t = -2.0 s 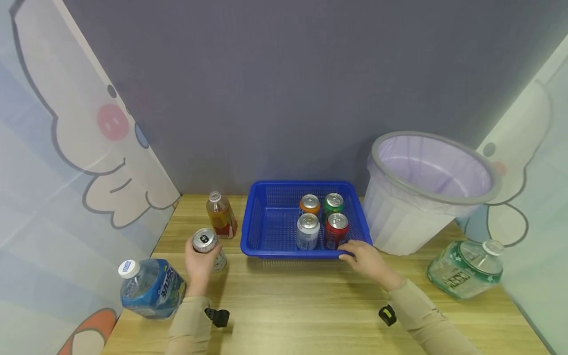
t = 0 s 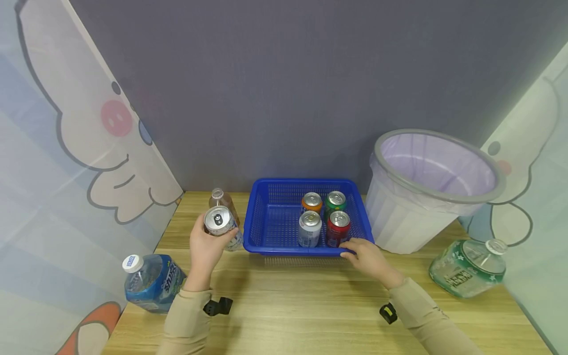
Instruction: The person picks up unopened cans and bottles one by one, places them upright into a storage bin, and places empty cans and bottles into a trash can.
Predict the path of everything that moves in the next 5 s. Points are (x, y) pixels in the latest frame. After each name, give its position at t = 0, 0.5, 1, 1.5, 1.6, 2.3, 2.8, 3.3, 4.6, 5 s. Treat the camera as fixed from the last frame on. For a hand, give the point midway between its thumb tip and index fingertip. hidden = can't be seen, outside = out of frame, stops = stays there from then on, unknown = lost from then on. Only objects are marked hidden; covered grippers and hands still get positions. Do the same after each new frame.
tall white energy drink can: (226, 231) (238, 227) (253, 224) (262, 226) (262, 223) (273, 210) (275, 210) (280, 203) stops
left hand: (222, 224) (236, 219) (252, 216) (262, 218) (263, 215) (274, 200) (277, 200) (279, 198) (281, 194) (282, 193)

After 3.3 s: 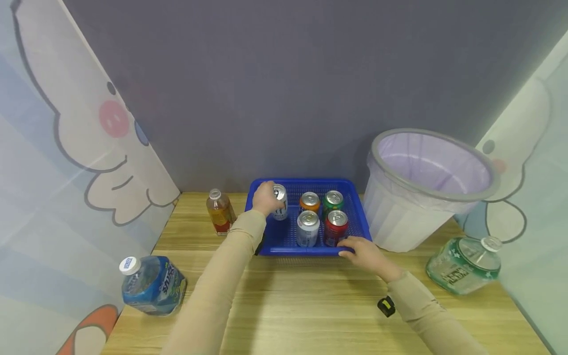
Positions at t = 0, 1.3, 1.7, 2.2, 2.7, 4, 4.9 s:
left hand: (277, 198) (280, 194) (280, 193) (278, 192) (272, 185) (283, 231) (286, 251)
right hand: (340, 254) (340, 255) (340, 256) (339, 256) (340, 255) (340, 255) (385, 210)

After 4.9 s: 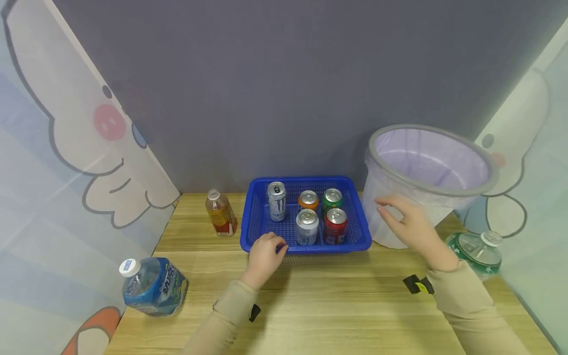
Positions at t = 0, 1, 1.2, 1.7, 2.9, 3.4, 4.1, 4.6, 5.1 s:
left hand: (284, 250) (285, 251) (285, 251) (285, 251) (271, 243) (229, 214) (212, 201) (215, 204) (215, 206)
right hand: (382, 207) (418, 180) (419, 180) (432, 183) (443, 189) stops

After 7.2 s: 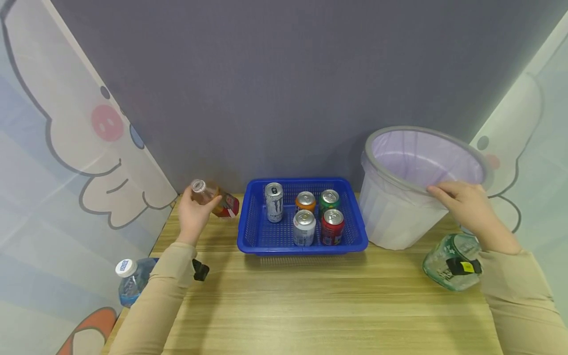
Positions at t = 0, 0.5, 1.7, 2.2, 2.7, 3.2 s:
small bottle with yellow and red label: (217, 200) (225, 194) (269, 189) (296, 173) (324, 158) hidden
left hand: (205, 192) (213, 187) (253, 186) (277, 171) (306, 155) unknown

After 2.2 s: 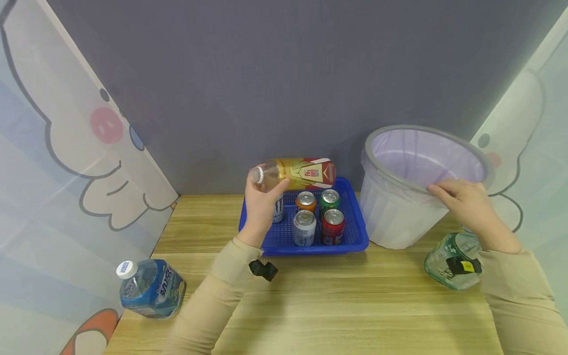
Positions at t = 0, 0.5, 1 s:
small bottle with yellow and red label: (296, 174) (324, 158) hidden
left hand: (276, 172) (306, 155) unknown

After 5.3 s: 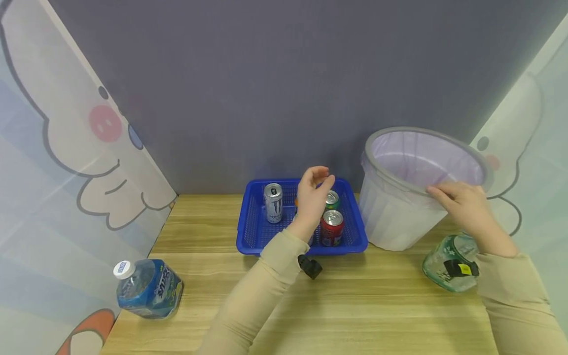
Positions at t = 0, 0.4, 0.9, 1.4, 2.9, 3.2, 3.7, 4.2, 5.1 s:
left hand: (333, 173) (307, 187) (269, 202) (237, 215) (100, 271) (100, 277) (118, 278) (128, 282) (125, 283)

